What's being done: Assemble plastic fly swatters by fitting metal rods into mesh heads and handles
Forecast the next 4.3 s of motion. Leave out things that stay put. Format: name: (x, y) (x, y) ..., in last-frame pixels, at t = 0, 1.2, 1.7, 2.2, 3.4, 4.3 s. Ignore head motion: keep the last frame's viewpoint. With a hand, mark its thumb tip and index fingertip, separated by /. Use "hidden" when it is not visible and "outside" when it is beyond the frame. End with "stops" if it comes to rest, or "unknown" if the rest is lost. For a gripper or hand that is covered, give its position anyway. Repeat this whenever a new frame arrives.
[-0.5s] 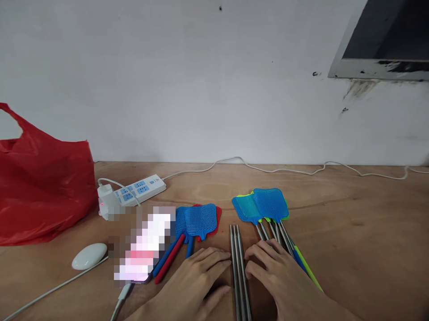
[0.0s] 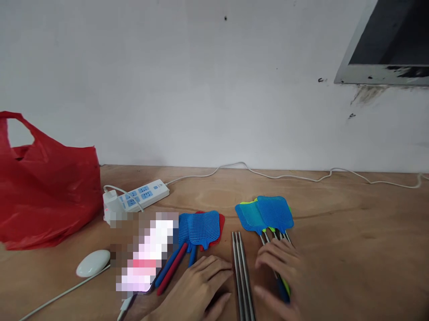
blue mesh swatter head: (275, 212) (275, 212) (277, 214) (278, 212) (236, 265) (208, 229)
telescopic metal rod: (287, 249) (287, 249) (290, 251) (294, 249) (303, 317) (299, 285)
blue swatter handle: (308, 291) (308, 291) (319, 315) outside hidden hidden
left hand: (225, 299)/(240, 287) (222, 291)/(233, 291) (223, 292)/(233, 292) (221, 295)/(234, 292) (221, 263)/(217, 267) (197, 229)/(192, 237)
right hand: (257, 282)/(260, 274) (289, 234)/(287, 231) (289, 242)/(293, 245) (292, 242)/(290, 237) (262, 281)/(264, 297) (271, 252)/(284, 284)

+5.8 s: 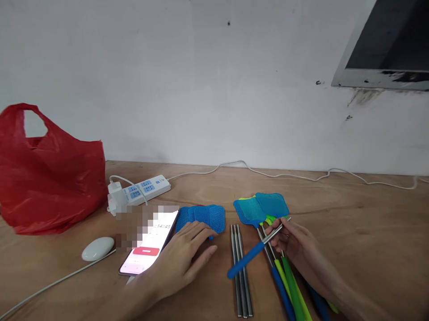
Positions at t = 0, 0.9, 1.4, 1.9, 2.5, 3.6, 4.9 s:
telescopic metal rod: (276, 231) (259, 259) (257, 256) (254, 257) (256, 269) (255, 269) (263, 227)
blue swatter handle: (245, 260) (223, 263) (223, 266) (224, 263) (229, 276) (233, 276) (192, 248)
left hand: (214, 248)/(219, 242) (220, 267)/(216, 273) (222, 274)/(211, 285) (224, 271)/(218, 278) (227, 282)/(215, 300) (226, 271)/(209, 299) (198, 243)/(187, 255)
right hand: (280, 218)/(273, 229) (263, 263)/(248, 250) (267, 256)/(251, 251) (259, 259)/(246, 251) (266, 264)/(253, 262) (269, 260)/(257, 262) (270, 234)/(263, 230)

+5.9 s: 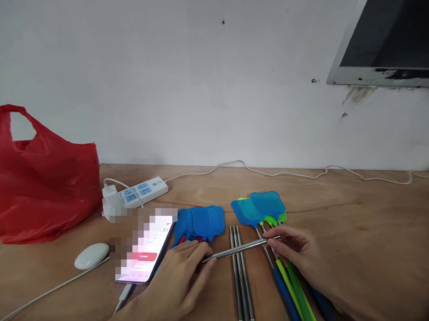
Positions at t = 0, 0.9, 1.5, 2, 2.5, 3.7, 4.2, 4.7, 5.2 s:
telescopic metal rod: (241, 248) (246, 246) (248, 245) (244, 245) (231, 247) (214, 253) (224, 259) (234, 265) (234, 265)
blue mesh swatter head: (246, 211) (246, 211) (246, 211) (246, 211) (246, 211) (246, 211) (246, 211) (242, 212) (247, 191)
telescopic metal rod: (266, 251) (266, 251) (266, 251) (266, 251) (266, 251) (266, 251) (266, 251) (260, 243) (262, 232)
blue swatter handle: (284, 293) (284, 293) (284, 293) (284, 293) (284, 293) (284, 293) (284, 293) (281, 286) (286, 280)
left hand: (212, 260)/(212, 272) (213, 266)/(208, 291) (213, 267)/(206, 291) (214, 273)/(211, 286) (210, 269)/(210, 279) (206, 263)/(199, 281) unknown
right hand: (266, 241)/(264, 241) (281, 225)/(279, 224) (286, 220)/(284, 217) (280, 219)/(281, 217) (268, 245)/(255, 225) (271, 233)/(263, 237) (268, 240)/(262, 245) (266, 256)/(260, 254) (263, 244)/(263, 239)

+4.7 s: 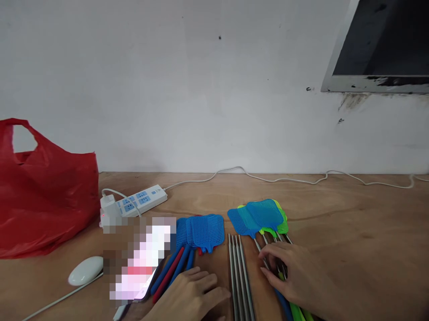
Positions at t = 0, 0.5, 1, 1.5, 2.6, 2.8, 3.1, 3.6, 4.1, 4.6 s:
blue mesh swatter head: (243, 221) (247, 199) (290, 200) (293, 216) (299, 241) (308, 233) (304, 227) (315, 224) (315, 225) (307, 239)
telescopic metal rod: (261, 254) (263, 243) (275, 244) (258, 266) (249, 286) (252, 277) (251, 272) (254, 255) (251, 266) (248, 280)
blue swatter handle: (284, 304) (287, 298) (261, 291) (238, 303) (216, 317) (212, 313) (206, 311) (205, 304) (206, 302) (210, 313)
left hand: outside/(222, 320) (225, 315)/(231, 304) (221, 310)/(230, 306) (236, 317)/outside (233, 313)/outside (230, 304)/outside (226, 300)/outside (227, 296)/(217, 314) (228, 296)/(219, 313) (233, 305)/outside
right hand: (268, 268)/(262, 266) (265, 255)/(265, 249) (279, 226)/(269, 237) (270, 245)/(262, 247) (265, 259)/(262, 266) (274, 250)/(271, 253) (280, 237)/(277, 241) (285, 234)/(280, 237) (287, 237)/(280, 241) (275, 256)/(269, 258)

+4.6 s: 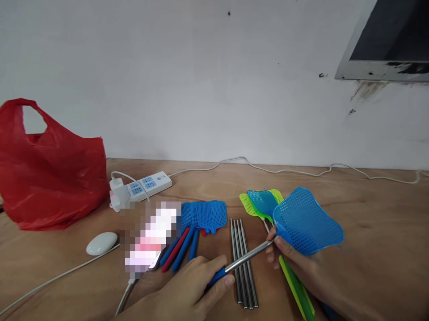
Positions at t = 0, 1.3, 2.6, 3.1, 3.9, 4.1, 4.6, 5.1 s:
blue mesh swatter head: (307, 222) (316, 203) (288, 206) (287, 193) (285, 196) (284, 196) (298, 201) (296, 190)
telescopic metal rod: (249, 255) (252, 245) (246, 240) (258, 235) (256, 240) (256, 241) (262, 234) (273, 251)
blue swatter handle: (215, 278) (211, 275) (221, 264) (233, 281) (235, 274) (235, 275) (234, 261) (211, 259)
left hand: (234, 276)/(225, 290) (225, 273)/(222, 283) (227, 266)/(222, 285) (225, 263)/(216, 287) (234, 283)/(217, 297) (232, 282)/(217, 298) (230, 269)/(218, 289) (210, 262)/(196, 273)
right hand: (275, 237)/(268, 239) (297, 209)/(294, 217) (268, 217)/(265, 225) (268, 217)/(260, 223) (268, 221)/(259, 227) (264, 228)/(256, 230) (275, 219)/(270, 226) (275, 212)/(275, 225)

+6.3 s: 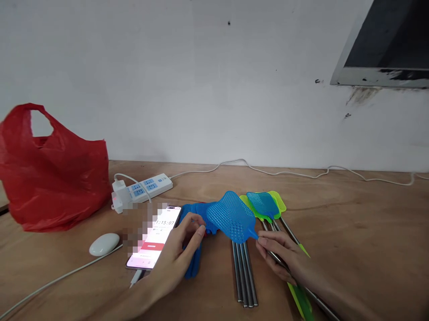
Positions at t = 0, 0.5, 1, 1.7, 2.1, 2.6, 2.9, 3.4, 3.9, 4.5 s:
blue mesh swatter head: (231, 217) (223, 229) (220, 227) (209, 218) stops
telescopic metal rod: (295, 279) (294, 287) (278, 267) (295, 271) (296, 272) (295, 270) (296, 267) (295, 267) (296, 263) (271, 255)
left hand: (205, 226)/(205, 233) (212, 232)/(209, 238) (208, 226)/(207, 227) (201, 214)/(199, 210) (196, 212)/(191, 197) (213, 246)/(220, 234) (208, 246)/(217, 236) (195, 247)/(214, 231) (208, 244)/(215, 229) (207, 247)/(217, 235)
right hand: (257, 235)/(264, 258) (249, 250)/(267, 274) (248, 253)/(271, 274) (265, 225)/(269, 249) (264, 224)/(267, 247) (265, 222)/(268, 244) (264, 221)/(268, 242) (264, 222)/(268, 242) (271, 217)/(272, 234) (262, 222)/(258, 221)

